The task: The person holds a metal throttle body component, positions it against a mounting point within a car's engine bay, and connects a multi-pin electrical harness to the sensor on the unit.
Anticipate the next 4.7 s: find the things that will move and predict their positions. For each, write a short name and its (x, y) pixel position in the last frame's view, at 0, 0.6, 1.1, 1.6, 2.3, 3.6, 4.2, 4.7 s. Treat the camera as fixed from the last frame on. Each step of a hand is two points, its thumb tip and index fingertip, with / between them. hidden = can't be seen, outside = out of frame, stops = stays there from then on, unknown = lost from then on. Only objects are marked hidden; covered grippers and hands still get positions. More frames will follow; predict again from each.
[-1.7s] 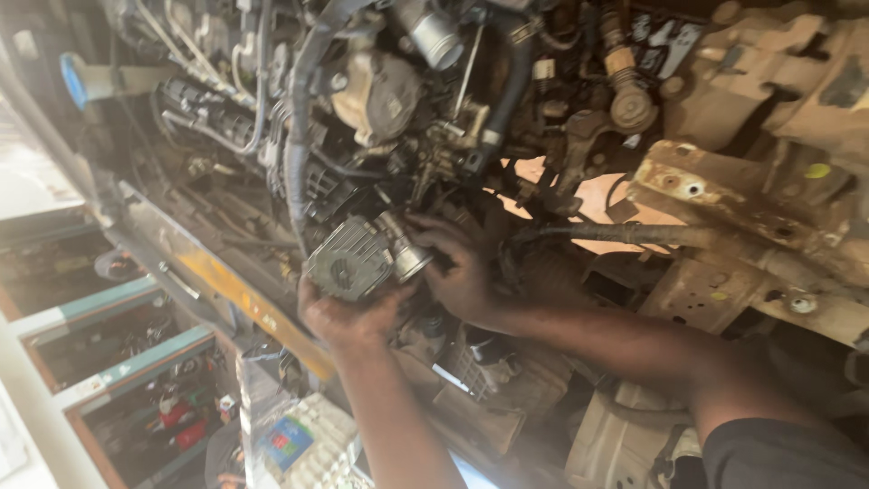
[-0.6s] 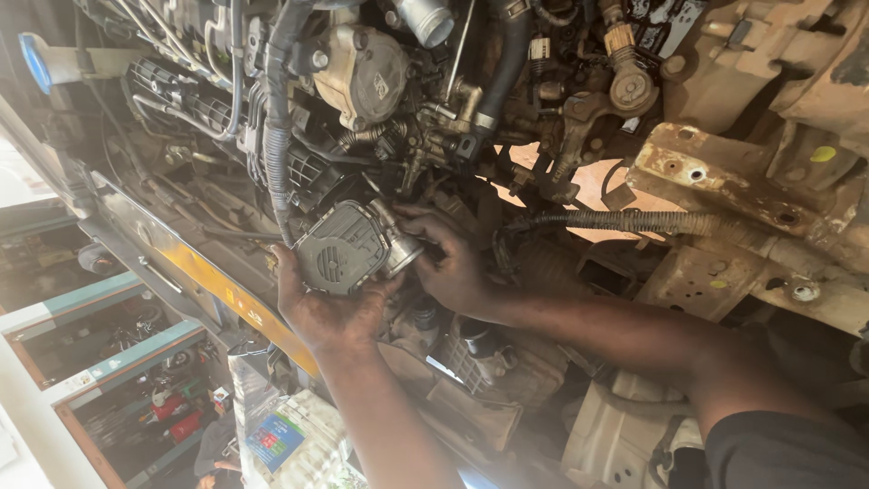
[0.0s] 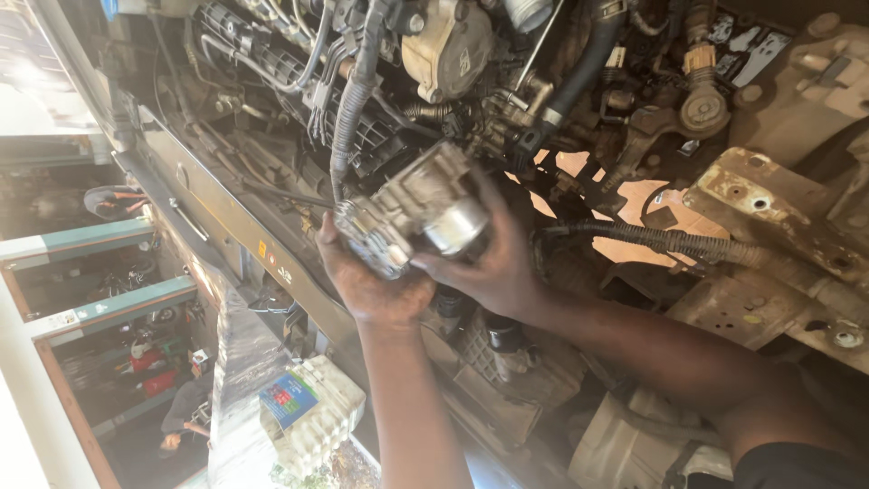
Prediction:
metal throttle body: (414, 211) (430, 221) (424, 214) (413, 206) (417, 197) (426, 217) (418, 218) (426, 209)
left hand: (329, 216)/(362, 181) (368, 200)/(402, 202) (359, 195)/(402, 202) (347, 187)/(378, 190) (383, 189)/(365, 219) (399, 210)/(390, 203) (382, 212)/(362, 227) (387, 208)/(380, 201)
right hand: (418, 262)/(463, 154) (423, 268)/(466, 192) (426, 260)/(456, 197) (435, 238)/(446, 191) (445, 224)/(455, 176) (451, 230)/(442, 204) (451, 243)/(459, 222) (448, 229)/(439, 222)

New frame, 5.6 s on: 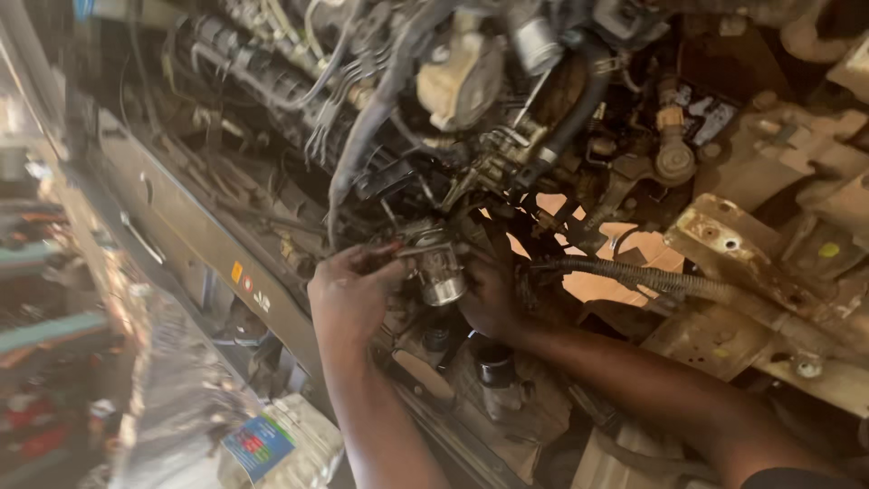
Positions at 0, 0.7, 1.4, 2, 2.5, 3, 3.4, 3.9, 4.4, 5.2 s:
metal throttle body: (432, 264) (432, 247) (420, 239) (403, 228) (413, 232) (418, 239) (409, 227) (396, 221) (401, 215) (401, 212)
left hand: (403, 258)/(388, 244) (407, 268)/(389, 252) (377, 245)/(367, 231) (394, 236)/(358, 205) (400, 241)/(367, 199) (404, 252)/(376, 215) (402, 237)/(364, 201) (397, 253)/(338, 201) (374, 256)/(331, 198) (364, 255)/(336, 219)
right hand: (451, 272)/(450, 265) (452, 260)/(446, 243) (441, 250)/(433, 239) (431, 246)/(428, 212) (442, 240)/(429, 215) (441, 239)/(426, 242) (433, 246)/(423, 237) (420, 231)/(408, 229) (433, 217)/(427, 200) (441, 237)/(442, 208)

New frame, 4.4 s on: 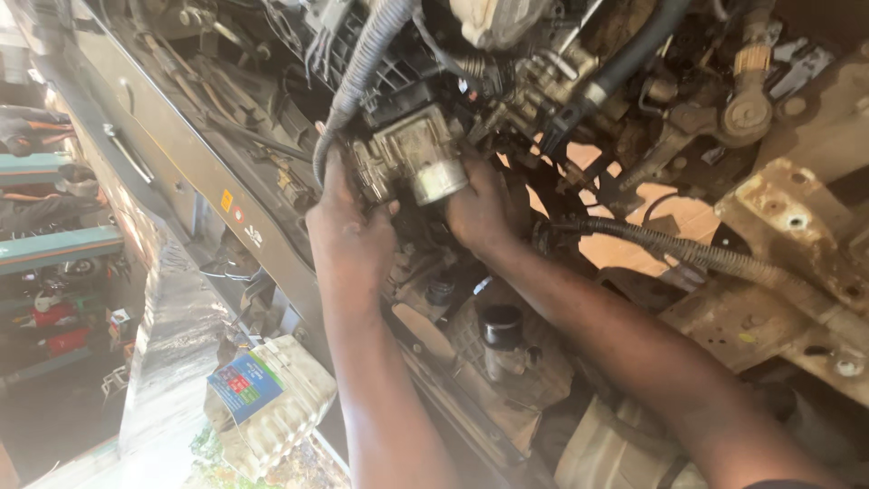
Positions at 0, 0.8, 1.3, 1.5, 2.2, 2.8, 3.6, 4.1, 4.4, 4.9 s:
metal throttle body: (411, 156) (419, 145) (416, 150) (415, 155) (412, 149) (412, 150) (407, 151) (392, 167) (402, 169) (414, 153)
corrugated wiring harness: (326, 143) (326, 143) (326, 143) (326, 143) (334, 165) (340, 162) (336, 165) (335, 183) (348, 188) (348, 182)
multi-pin connector with red seal: hidden hidden hidden hidden hidden hidden (462, 242) (465, 219) (477, 209) (464, 233)
left hand: (378, 202)/(330, 130) (367, 200)/(336, 156) (377, 203)/(352, 181) (372, 197)/(341, 173) (380, 202)/(340, 172) (384, 201)/(351, 173) (377, 214)/(344, 162) (374, 230)/(319, 169) (391, 232)/(342, 173) (382, 229)/(354, 165)
right hand: (448, 161)/(442, 141) (455, 184)/(459, 151) (459, 170)/(470, 162) (442, 162)/(459, 154) (402, 234)/(411, 199) (450, 207)/(448, 191) (463, 204)/(453, 199) (460, 199)/(454, 181) (464, 184)/(457, 176) (458, 214)/(462, 197)

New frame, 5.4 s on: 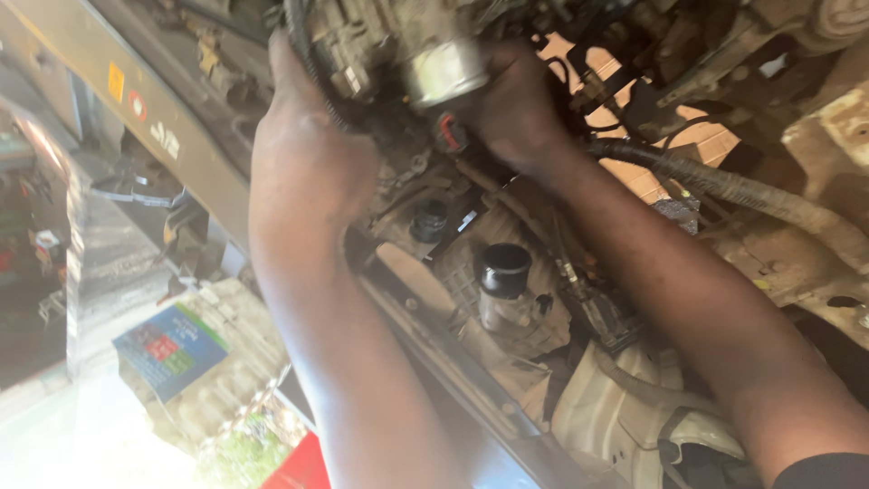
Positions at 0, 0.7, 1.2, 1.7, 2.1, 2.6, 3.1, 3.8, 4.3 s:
metal throttle body: (407, 43) (474, 71) (478, 72) (434, 65) (410, 41) (420, 23) (420, 34) (369, 34) (375, 37)
corrugated wiring harness: (307, 61) hidden hidden hidden (271, 49) (246, 9) outside outside outside
multi-pin connector with red seal: (449, 132) (479, 113) (472, 129) (452, 112) (428, 129) hidden hidden hidden hidden
left hand: (338, 149)/(266, 36) (366, 103)/(378, 99) (361, 100)/(380, 92) (375, 112)/(347, 70) (285, 78)/(280, 23) (247, 47)/(155, 11) (366, 42)/(329, 62) outside outside
right hand: (435, 100)/(435, 73) (469, 82)/(467, 57) (468, 89)/(460, 79) (474, 122)/(457, 106) (439, 148)/(427, 91) (480, 81)/(494, 29) (482, 83)/(496, 47) (497, 79)/(491, 61) (473, 90)/(479, 65)

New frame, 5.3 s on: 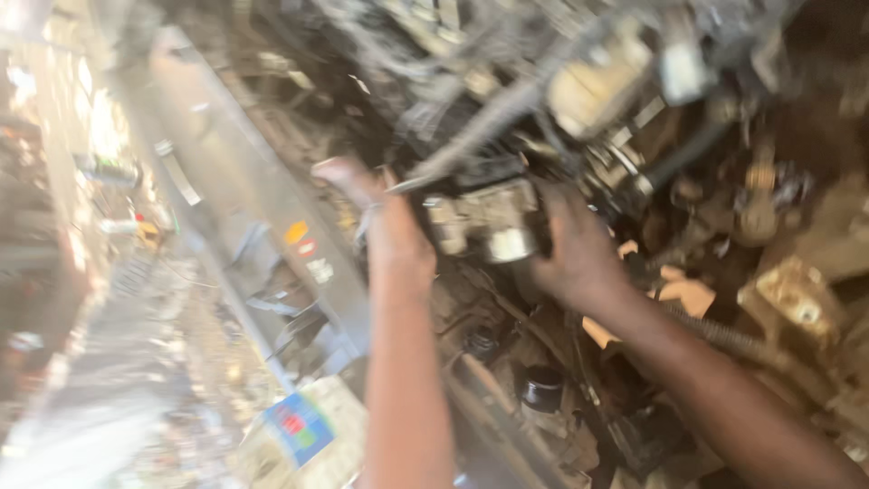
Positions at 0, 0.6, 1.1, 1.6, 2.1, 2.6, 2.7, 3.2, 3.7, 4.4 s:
metal throttle body: (486, 221) (497, 216) (482, 217) (488, 223) (469, 205) (453, 198) (453, 197) (462, 200) (492, 243) (502, 255)
corrugated wiring harness: (401, 187) (382, 199) (407, 215) (414, 224) (396, 208) (393, 202) (396, 204) (416, 211) (414, 214) (404, 209)
left hand: (344, 164)/(404, 163) (387, 163)/(397, 184) (379, 179)/(406, 215) (367, 198)/(383, 197) (348, 173)/(363, 194) (350, 165)/(361, 185) (352, 170)/(361, 189) (357, 180)/(380, 198) (351, 165)/(387, 201) (386, 156)/(388, 185)
right hand: (526, 231)/(531, 164) (555, 249)/(557, 185) (505, 277)/(556, 187) (505, 293)/(546, 225) (496, 266)/(529, 213) (490, 259)/(511, 219) (490, 257)/(513, 217) (482, 253)/(511, 214) (636, 273)/(594, 248) (656, 227)/(647, 220)

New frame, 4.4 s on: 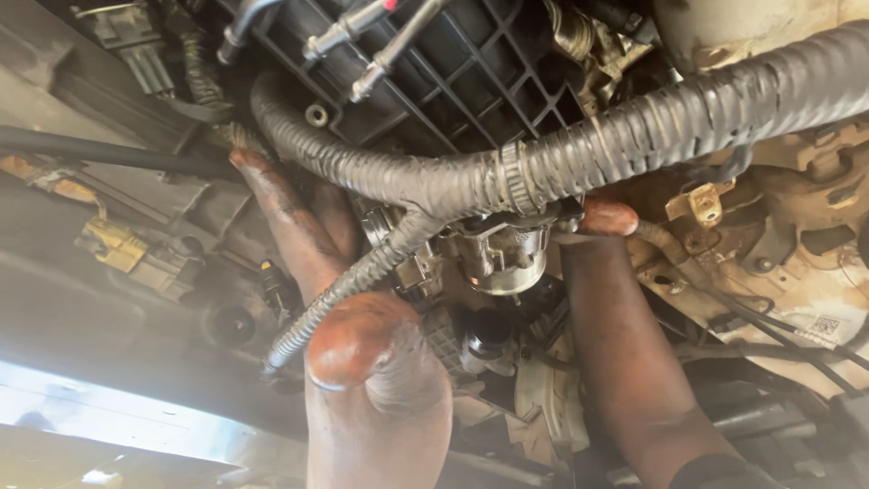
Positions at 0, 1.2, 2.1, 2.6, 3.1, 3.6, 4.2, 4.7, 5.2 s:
metal throttle body: (489, 249) (530, 275) (556, 385) (573, 407) (577, 399) (537, 265) (538, 262) (545, 266) (559, 287)
corrugated wiring harness: (350, 283) (355, 296) (329, 287) stops
left hand: (365, 318)/(246, 162) (481, 267)/(251, 174) (546, 311)/(488, 279) outside/(443, 193) (587, 481)/(427, 206) (517, 292)/(405, 186) (443, 262)/(404, 187) (503, 237)/(452, 216) (503, 272)/(437, 236)
right hand: (625, 124)/(597, 92) (543, 283)/(498, 220) (479, 413)/(647, 344) (487, 427)/(708, 430) outside/(738, 334) (566, 273)/(599, 182) (568, 269)/(666, 204) (570, 302)/(685, 254) (591, 308)/(702, 275)

